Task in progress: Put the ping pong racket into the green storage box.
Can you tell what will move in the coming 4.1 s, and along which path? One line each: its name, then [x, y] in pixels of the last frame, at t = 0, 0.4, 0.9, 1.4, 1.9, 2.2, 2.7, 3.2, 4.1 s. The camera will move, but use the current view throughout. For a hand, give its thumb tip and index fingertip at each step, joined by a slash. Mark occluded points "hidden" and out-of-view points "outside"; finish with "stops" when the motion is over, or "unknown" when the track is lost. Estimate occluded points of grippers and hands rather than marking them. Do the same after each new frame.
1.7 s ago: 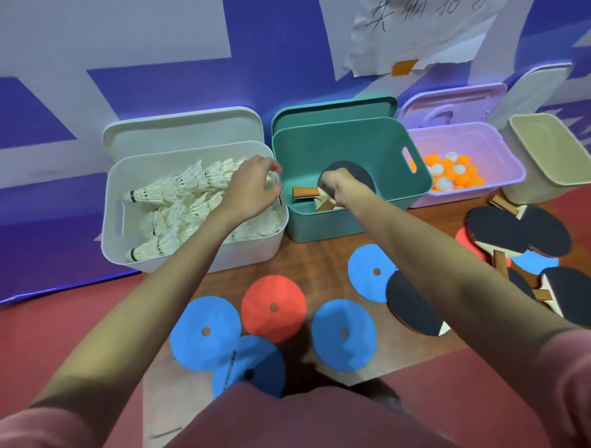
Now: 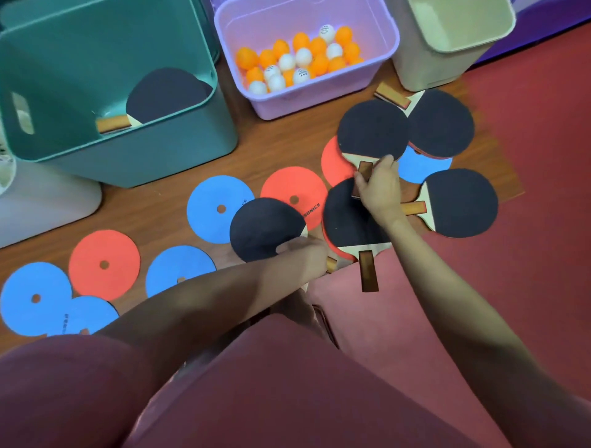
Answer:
black ping pong racket: hidden hidden hidden [184, 230] [30, 57] [107, 67] [138, 92] [107, 96] hidden
black ping pong racket: [372, 135] [374, 135] [340, 165] [276, 151] [210, 62] [169, 26] [125, 32] [139, 71] [157, 101]
right hand: [358, 173]/[378, 166] [355, 176]/[382, 159] [326, 199]/[355, 175] [269, 207]/[304, 169] [224, 145]/[248, 96] [189, 117]/[209, 61] [145, 107]/[158, 49] [121, 95]/[154, 78] [188, 115]/[195, 59]

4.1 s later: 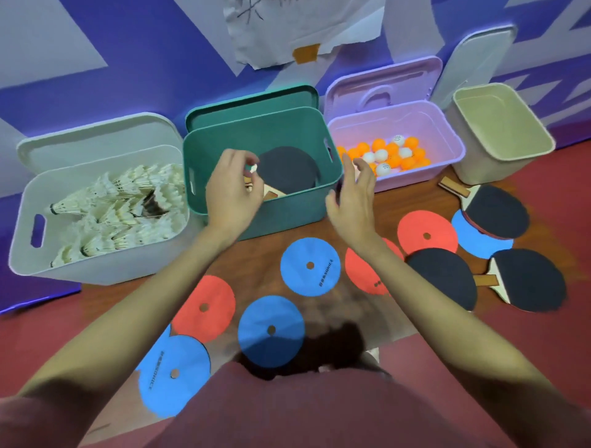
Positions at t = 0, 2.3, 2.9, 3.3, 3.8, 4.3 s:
black ping pong racket: [445, 278] [398, 242] [295, 146] [291, 163] [262, 168] [262, 168]
black ping pong racket: [526, 280] [556, 279] [439, 163] [353, 140] [284, 133] [287, 162]
left hand: [254, 175]/[256, 164] [382, 274]/[371, 287] [275, 180]/[258, 186] [260, 175]/[251, 171] [237, 165]/[231, 159] [209, 166]/[206, 156]
right hand: [335, 193]/[348, 158] [501, 263]/[506, 261] [401, 212]/[405, 215] [339, 202]/[337, 193] [269, 167]/[273, 162] [246, 189]/[262, 180]

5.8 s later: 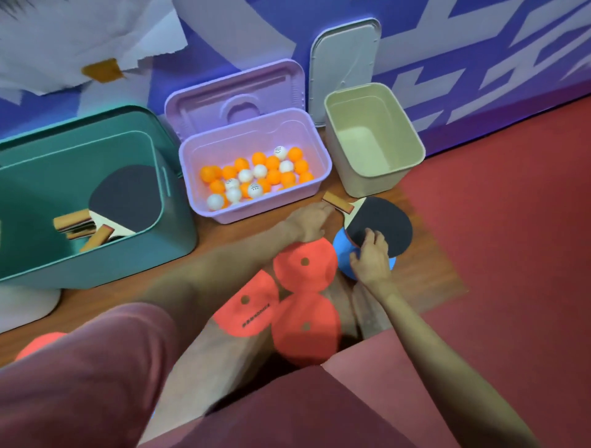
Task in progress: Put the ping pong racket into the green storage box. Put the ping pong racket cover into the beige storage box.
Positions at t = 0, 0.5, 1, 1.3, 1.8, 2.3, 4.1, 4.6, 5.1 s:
black ping pong racket: [378, 224] [377, 224] [347, 246] [266, 253] [79, 191] [111, 202] [118, 203] stops
red round racket cover: [306, 327] [306, 327] [306, 327] [306, 327] [306, 327] [306, 327] [235, 326] [203, 336] [168, 347]
red round racket cover with lettering: [246, 301] [246, 301] [246, 301] [246, 301] [246, 301] [246, 301] [246, 301] [252, 292] [259, 283]
right hand: [355, 253]/[370, 232] [365, 252]/[374, 230] [356, 254]/[363, 232] [290, 249]/[291, 219] [104, 182]/[104, 150] [127, 199]/[127, 174] [263, 314]/[259, 304] unknown

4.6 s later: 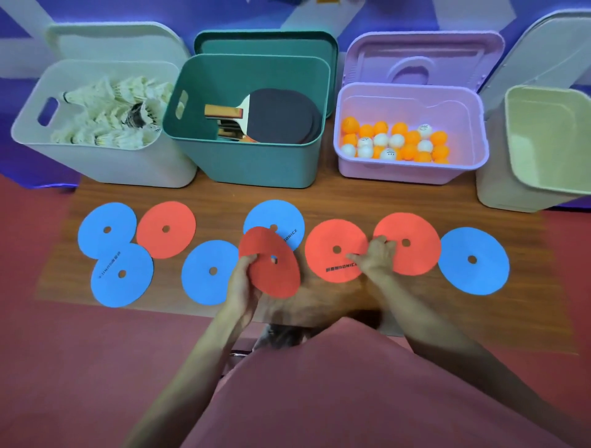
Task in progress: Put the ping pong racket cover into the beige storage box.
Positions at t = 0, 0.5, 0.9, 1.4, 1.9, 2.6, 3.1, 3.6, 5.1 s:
red round racket cover: [305, 257] [277, 251] hidden hidden hidden hidden hidden hidden hidden
red round racket cover with lettering: [350, 242] [361, 239] [353, 242] [351, 244] [330, 242] hidden hidden hidden hidden
red round racket cover: [407, 243] [407, 243] [407, 243] [405, 244] [403, 246] [379, 245] [364, 244] [348, 244] hidden
blue round racket cover: [473, 260] [473, 260] [473, 260] [473, 260] [473, 260] [473, 260] [471, 258] [424, 222] [191, 253]

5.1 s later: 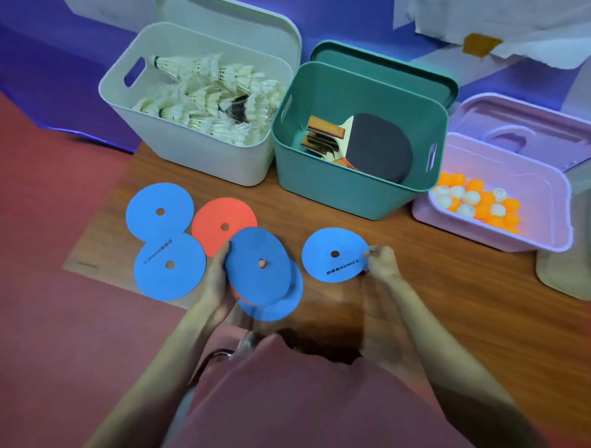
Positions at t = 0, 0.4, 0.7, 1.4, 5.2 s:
blue round racket cover with lettering: [335, 254] [296, 236] [258, 267] [191, 278] hidden
blue round racket cover: [277, 305] [277, 305] [277, 305] [269, 288] hidden
red round racket cover: [223, 224] [223, 224] [223, 224] [223, 224] [100, 265]
blue round racket cover with lettering: [170, 265] [170, 265] [170, 265] [170, 265] [187, 269]
left hand: [234, 241]/[255, 240] [236, 236]/[257, 236] [221, 247]/[246, 247] [150, 268]/[170, 256] [5, 249]/[38, 239]
right hand: [368, 255]/[365, 256] [328, 235]/[323, 223] [293, 261]/[286, 250] [293, 279]/[299, 269] [186, 256]/[196, 243]

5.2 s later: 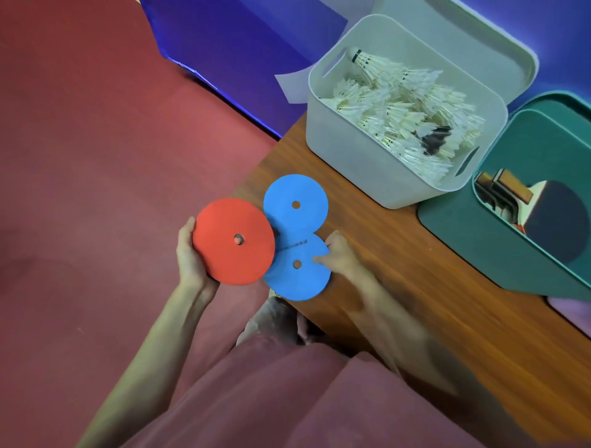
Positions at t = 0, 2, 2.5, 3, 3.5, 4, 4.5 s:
blue round racket cover with lettering: [297, 264] hidden hidden [267, 239] [408, 276] hidden hidden
blue round racket cover: [295, 204] hidden hidden [316, 209] [441, 252] [560, 356] outside

